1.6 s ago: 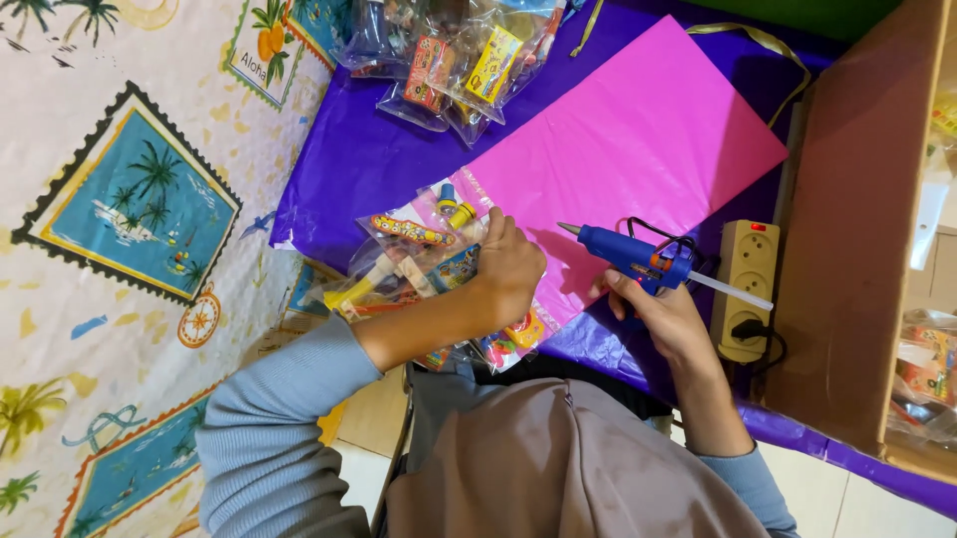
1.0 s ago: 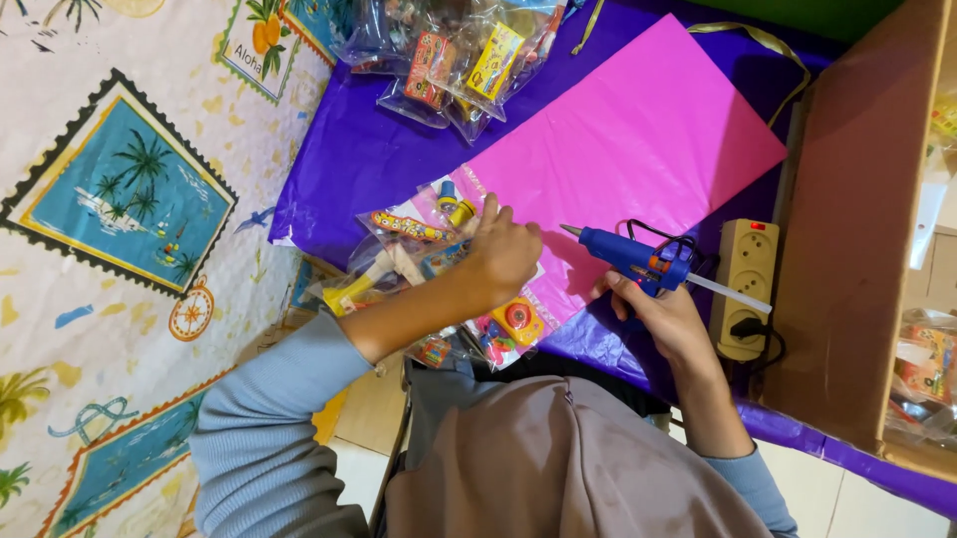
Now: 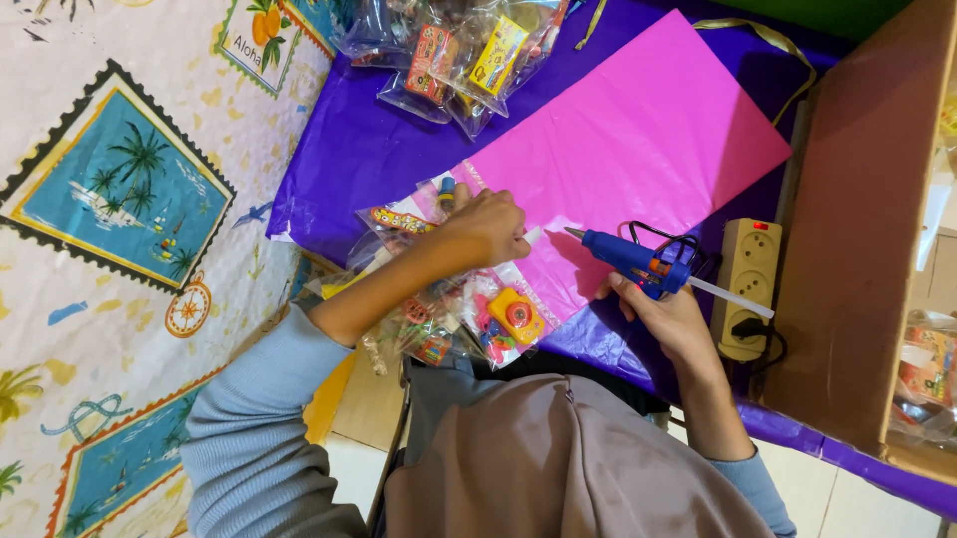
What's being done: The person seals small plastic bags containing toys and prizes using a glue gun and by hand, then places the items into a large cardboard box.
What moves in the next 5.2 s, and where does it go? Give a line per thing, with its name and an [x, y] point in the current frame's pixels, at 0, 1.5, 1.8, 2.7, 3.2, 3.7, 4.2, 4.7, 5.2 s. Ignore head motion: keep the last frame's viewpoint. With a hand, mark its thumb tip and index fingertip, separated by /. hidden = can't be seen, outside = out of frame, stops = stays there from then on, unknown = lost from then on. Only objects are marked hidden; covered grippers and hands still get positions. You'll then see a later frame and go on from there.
blue hot glue gun: [636, 260] [572, 260] [572, 266] [554, 292] [553, 299] [584, 267] [616, 279] stops
left hand: [521, 244]/[512, 241] [512, 212]/[503, 219] [513, 216]/[503, 220] [515, 222]/[503, 226] [522, 227]/[510, 231] [520, 227]/[519, 227] [528, 242]/[516, 245] [524, 267]/[516, 243] [523, 267]/[514, 250]
right hand: [599, 271]/[590, 293] [559, 284]/[570, 275] [559, 289]/[571, 279] [565, 310]/[568, 284] [564, 313]/[571, 291] [576, 291]/[589, 297] [596, 298]/[617, 321] [605, 296]/[622, 321] [599, 291]/[618, 319]

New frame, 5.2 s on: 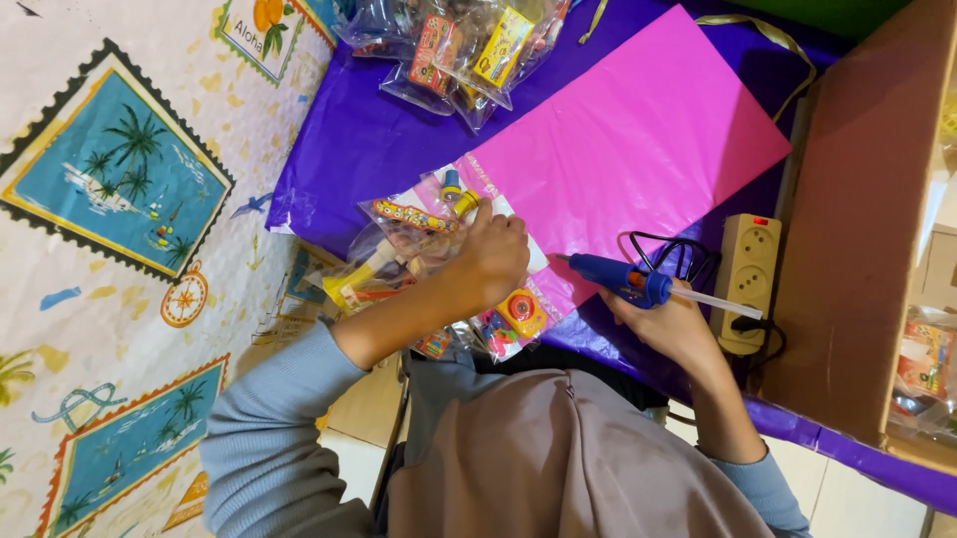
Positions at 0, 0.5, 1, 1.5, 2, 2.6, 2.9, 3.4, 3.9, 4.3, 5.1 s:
blue hot glue gun: [622, 279] [631, 280] [622, 294] [586, 284] [579, 281] [582, 285] [584, 287] [586, 283] [583, 263] [632, 268] [622, 287]
left hand: [524, 266]/[515, 248] [528, 284]/[531, 266] [525, 261]/[520, 255] [523, 244]/[515, 245] [525, 243]/[519, 244] [524, 241]/[520, 242] [525, 243]/[521, 243] [527, 248]/[518, 246] [535, 264]/[527, 255] [529, 291]/[525, 272] [521, 290]/[533, 258]
right hand: [600, 290]/[619, 318] [605, 294]/[619, 318] [605, 302]/[617, 312] [580, 305]/[593, 294] [576, 302]/[591, 287] [581, 304]/[596, 290] [582, 308]/[595, 292] [584, 309]/[594, 282] [591, 290]/[605, 274] [627, 299]/[641, 285] [610, 312]/[621, 286]

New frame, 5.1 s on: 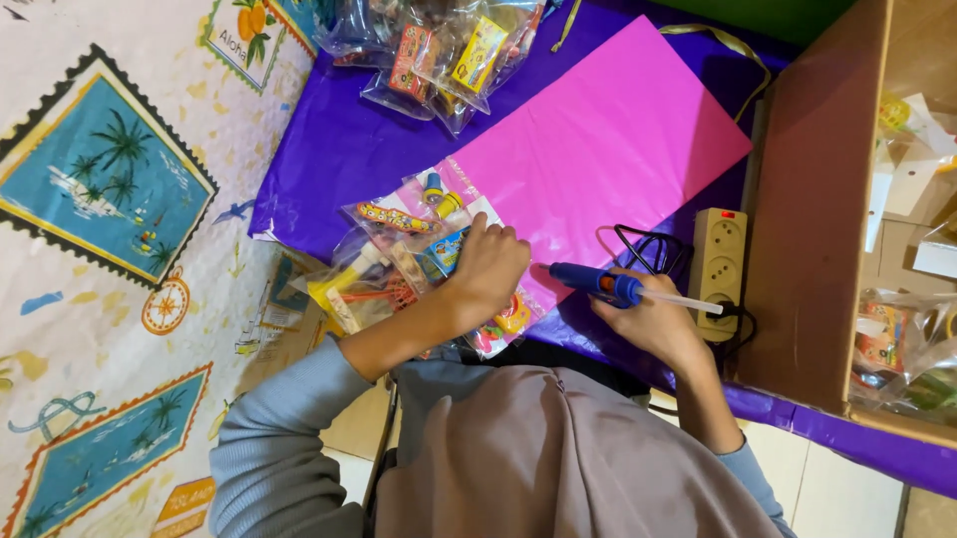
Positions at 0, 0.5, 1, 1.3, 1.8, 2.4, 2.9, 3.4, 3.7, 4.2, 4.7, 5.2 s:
blue hot glue gun: [600, 282] [578, 281] [570, 295] [559, 311] [566, 311] [590, 269] [597, 240] stops
left hand: [503, 289]/[513, 257] [509, 259]/[508, 250] [510, 259]/[509, 249] [509, 277]/[515, 256] [503, 296]/[512, 263] [515, 283]/[520, 266] [513, 302]/[525, 287] [520, 297]/[529, 286] [523, 295]/[531, 286] [524, 298]/[527, 286] [521, 300]/[529, 286] [517, 288]/[513, 265]
right hand: [589, 305]/[599, 281] [570, 301]/[584, 293] [576, 314]/[583, 297] [572, 314]/[575, 300] [576, 322]/[581, 300] [617, 290]/[612, 262] [619, 277]/[605, 232] [536, 297]/[521, 258] [537, 296]/[525, 263] [541, 298]/[532, 273] [563, 267]/[571, 270] [530, 280]/[514, 251]

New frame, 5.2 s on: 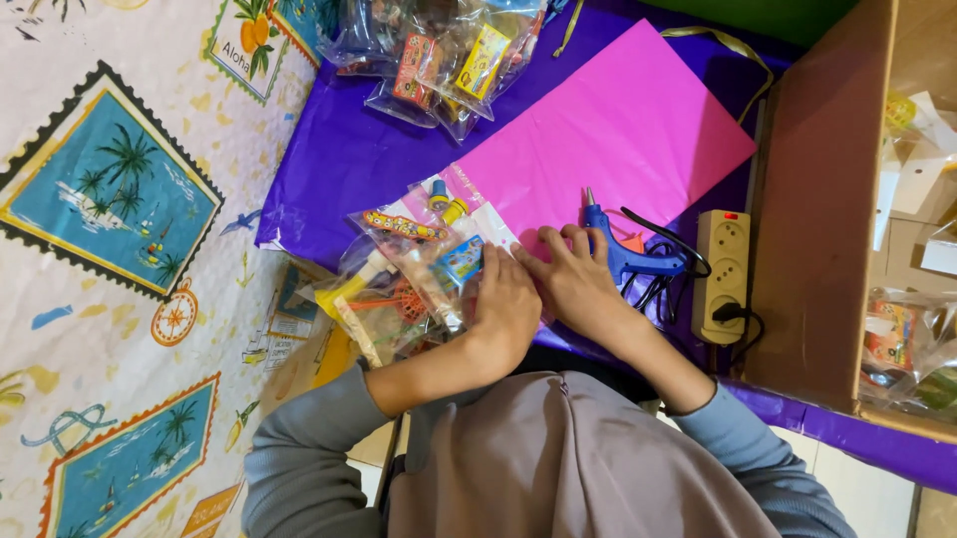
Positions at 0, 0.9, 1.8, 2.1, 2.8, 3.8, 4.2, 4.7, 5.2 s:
blue hot glue gun: [610, 245] [610, 245] [610, 245] [604, 243] [678, 242] [667, 237] [660, 235] [675, 237] [612, 287]
left hand: [525, 291]/[520, 268] [522, 287]/[519, 267] [513, 243]/[496, 233] [506, 249]/[496, 230] [590, 264]/[582, 266] [630, 298]/[637, 317] [632, 291]/[641, 324] [608, 317]/[613, 299] [508, 287]/[505, 265]
right hand: [538, 284]/[522, 255] [550, 287]/[535, 267] [528, 289]/[523, 255] [632, 283]/[614, 243] [644, 266]/[650, 229] [615, 233]/[639, 207] [609, 237]/[633, 210] [626, 248]/[635, 223] [600, 300]/[607, 290]

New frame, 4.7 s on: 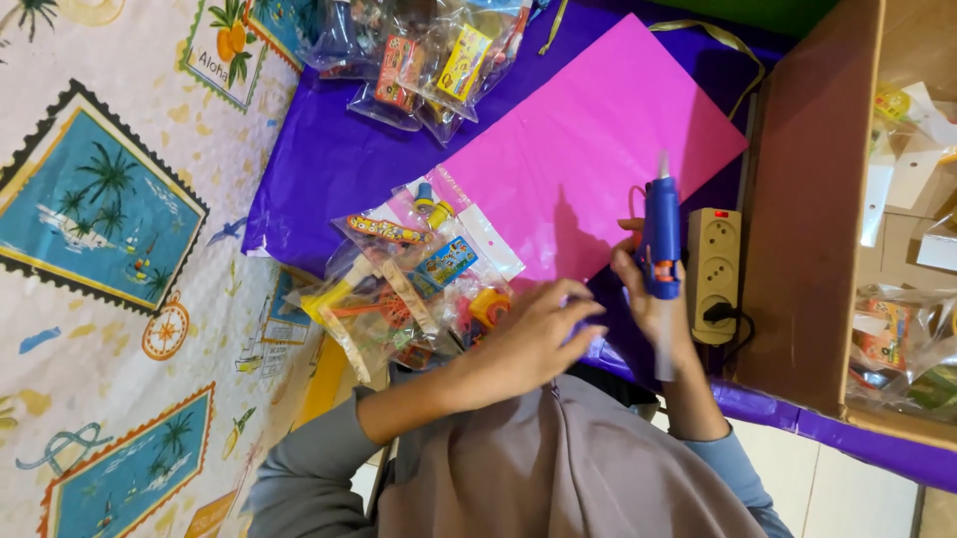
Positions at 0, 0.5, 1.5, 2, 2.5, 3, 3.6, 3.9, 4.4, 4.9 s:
blue hot glue gun: [662, 239] [600, 290] [562, 304] [562, 312] [564, 310] [562, 317] [550, 237] [494, 221] [486, 229] [606, 215]
left hand: [594, 322]/[600, 304] [498, 290]/[495, 268] [498, 257]/[502, 260] [496, 275]/[500, 276] [497, 303]/[498, 297] [496, 313]/[493, 292] [538, 362]/[519, 314] [536, 357]/[514, 307] [535, 353]/[514, 306] [534, 347]/[519, 296]
right hand: [613, 251]/[622, 225] [588, 303]/[595, 294] [562, 326]/[569, 299] [571, 320]/[574, 304] [563, 325]/[572, 302] [575, 328]/[572, 310] [535, 265]/[548, 254] [483, 246]/[499, 231] [481, 254]/[490, 236] [597, 241]/[603, 218]

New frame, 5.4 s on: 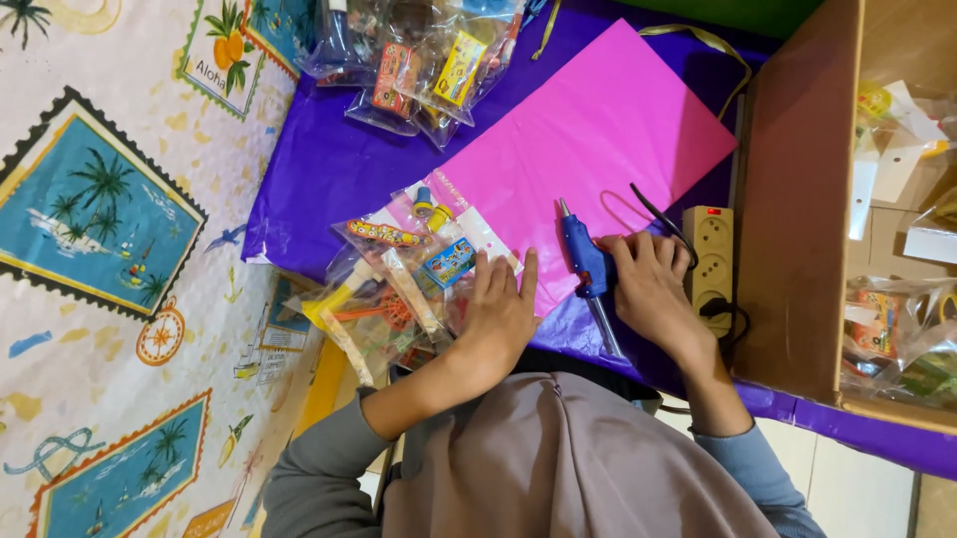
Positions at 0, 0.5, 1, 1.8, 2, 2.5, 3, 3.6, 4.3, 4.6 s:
left hand: [538, 320]/[529, 254] [539, 308]/[518, 255] [523, 288]/[491, 252] [522, 293]/[493, 258] [527, 295]/[506, 252] [618, 303]/[630, 258] [773, 321]/[936, 272] [792, 321]/[819, 272] [793, 313]/[821, 262] [853, 294]/[847, 275]
right hand: [624, 288]/[607, 247] [560, 283]/[539, 247] [534, 260]/[513, 230] [536, 290]/[528, 247] [564, 302]/[561, 279] [750, 322]/[766, 358] [876, 342]/[886, 334] [831, 307]/[839, 300] [866, 336]/[856, 302] [917, 317]/[920, 290]

